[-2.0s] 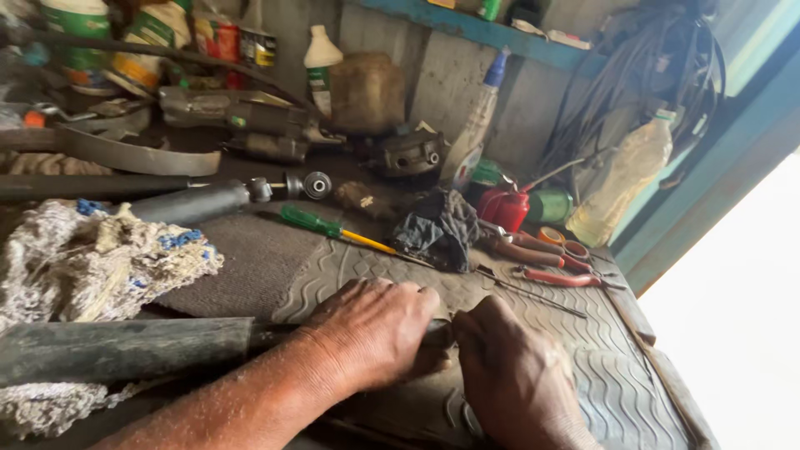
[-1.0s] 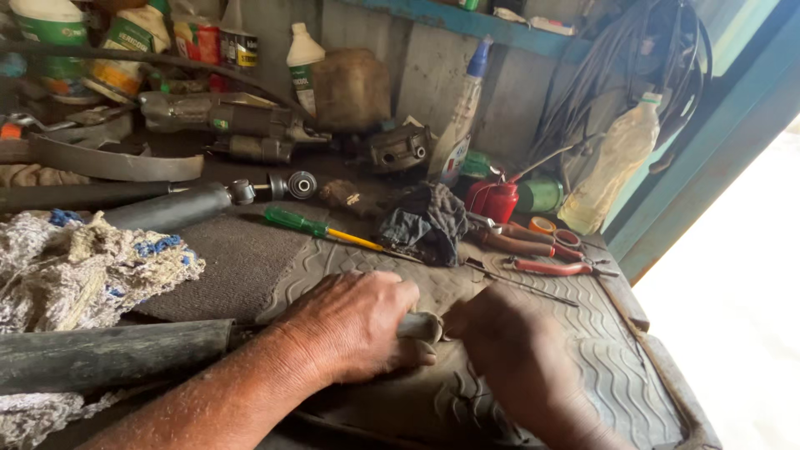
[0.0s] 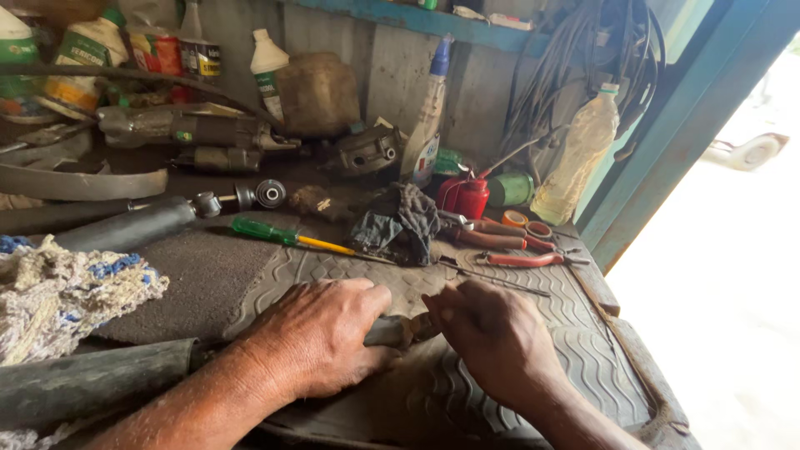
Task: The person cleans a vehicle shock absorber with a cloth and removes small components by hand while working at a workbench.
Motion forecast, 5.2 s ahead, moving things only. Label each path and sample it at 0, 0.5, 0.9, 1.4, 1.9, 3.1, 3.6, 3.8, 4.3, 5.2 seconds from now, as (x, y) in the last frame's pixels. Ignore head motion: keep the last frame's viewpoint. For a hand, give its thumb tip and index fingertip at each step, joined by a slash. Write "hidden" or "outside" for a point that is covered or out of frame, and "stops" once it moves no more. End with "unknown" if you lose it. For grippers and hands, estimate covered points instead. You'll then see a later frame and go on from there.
worn grey shock absorber with empty ring end: (181, 363) (182, 364) (185, 362) (190, 358) (183, 360) (187, 349) (182, 351) (182, 350) (180, 335) (190, 343)
piece of brown sandpaper: (430, 309) (430, 304) (436, 308) (434, 310) (437, 315) (417, 321) (412, 323) (413, 322) (464, 300) (434, 293)
left hand: (393, 358)/(370, 317) (395, 362)/(371, 320) (396, 362)/(367, 321) (402, 365)/(368, 325) (397, 363)/(368, 323) (404, 363)/(372, 331) (403, 364)/(365, 325) (403, 361)/(368, 318) (393, 331)/(370, 295) (393, 337)/(372, 304)
right hand: (443, 310)/(435, 302) (441, 303)/(438, 303) (449, 312)/(443, 308) (452, 314)/(443, 319) (446, 308)/(442, 311) (455, 327)/(428, 319) (450, 324)/(425, 318) (447, 318)/(430, 311) (476, 309)/(472, 299) (428, 323)/(419, 306)

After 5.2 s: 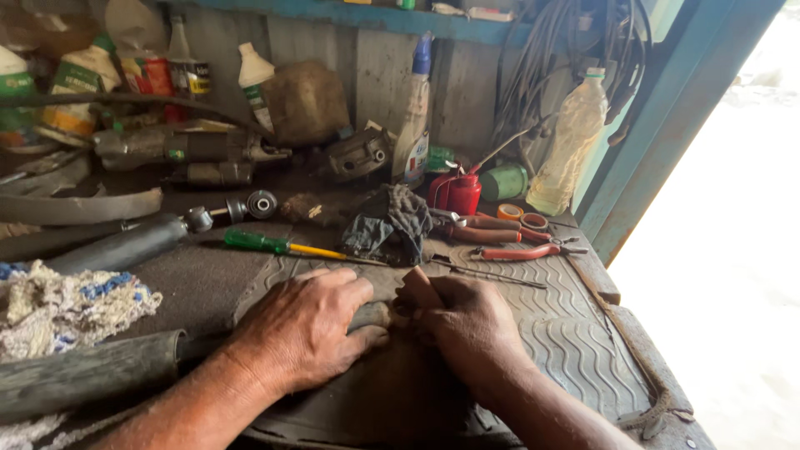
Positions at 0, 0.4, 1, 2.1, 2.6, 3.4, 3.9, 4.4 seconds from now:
worn grey shock absorber with empty ring end: (181, 352) (185, 352) (183, 355) (182, 356) (192, 357) (197, 354) (191, 351) (192, 350)
left hand: (382, 336)/(361, 305) (381, 337)/(361, 303) (378, 337)/(359, 304) (384, 337)/(352, 309) (388, 334)/(349, 310) (392, 332)/(345, 312) (392, 334)/(355, 305) (381, 335)/(359, 301)
right hand: (417, 320)/(408, 304) (414, 317)/(418, 309) (405, 293)/(411, 302) (399, 323)/(415, 300) (402, 324)/(415, 301) (402, 321)/(408, 288) (409, 311)/(410, 292) (421, 303)/(407, 290)

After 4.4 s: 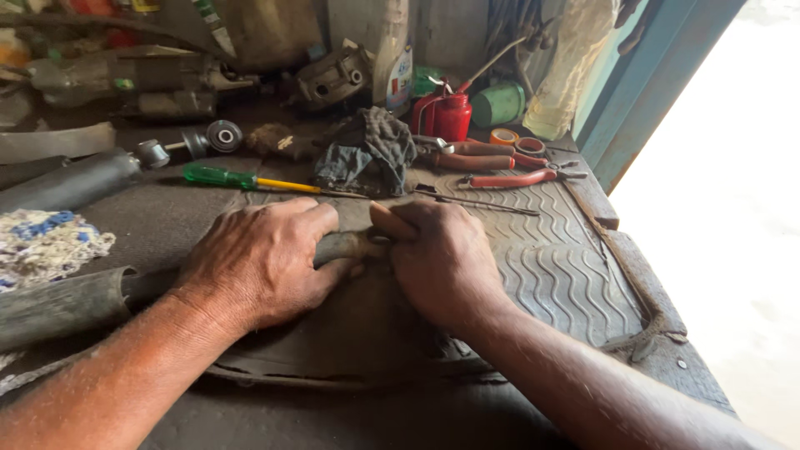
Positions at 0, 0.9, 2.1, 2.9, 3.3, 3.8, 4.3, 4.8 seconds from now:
worn grey shock absorber with empty ring end: (135, 292) (138, 296) (141, 288) (147, 287) (148, 286) (145, 286) (150, 284) (146, 290)
piece of brown sandpaper: (391, 222) (428, 204) (385, 235) (388, 237) (384, 258) (392, 254) (394, 248) (385, 250)
left hand: (354, 270)/(330, 234) (371, 276)/(329, 243) (362, 281)/(331, 243) (363, 284)/(334, 248) (364, 282)/(332, 251) (366, 289)/(338, 251) (368, 288)/(342, 249) (365, 292)/(334, 254)
right hand: (398, 233)/(383, 220) (441, 207)/(431, 186) (424, 235)/(393, 230) (426, 241)/(387, 250) (424, 247)/(386, 256) (430, 248)/(394, 258) (439, 234)/(401, 243) (429, 241)/(400, 238)

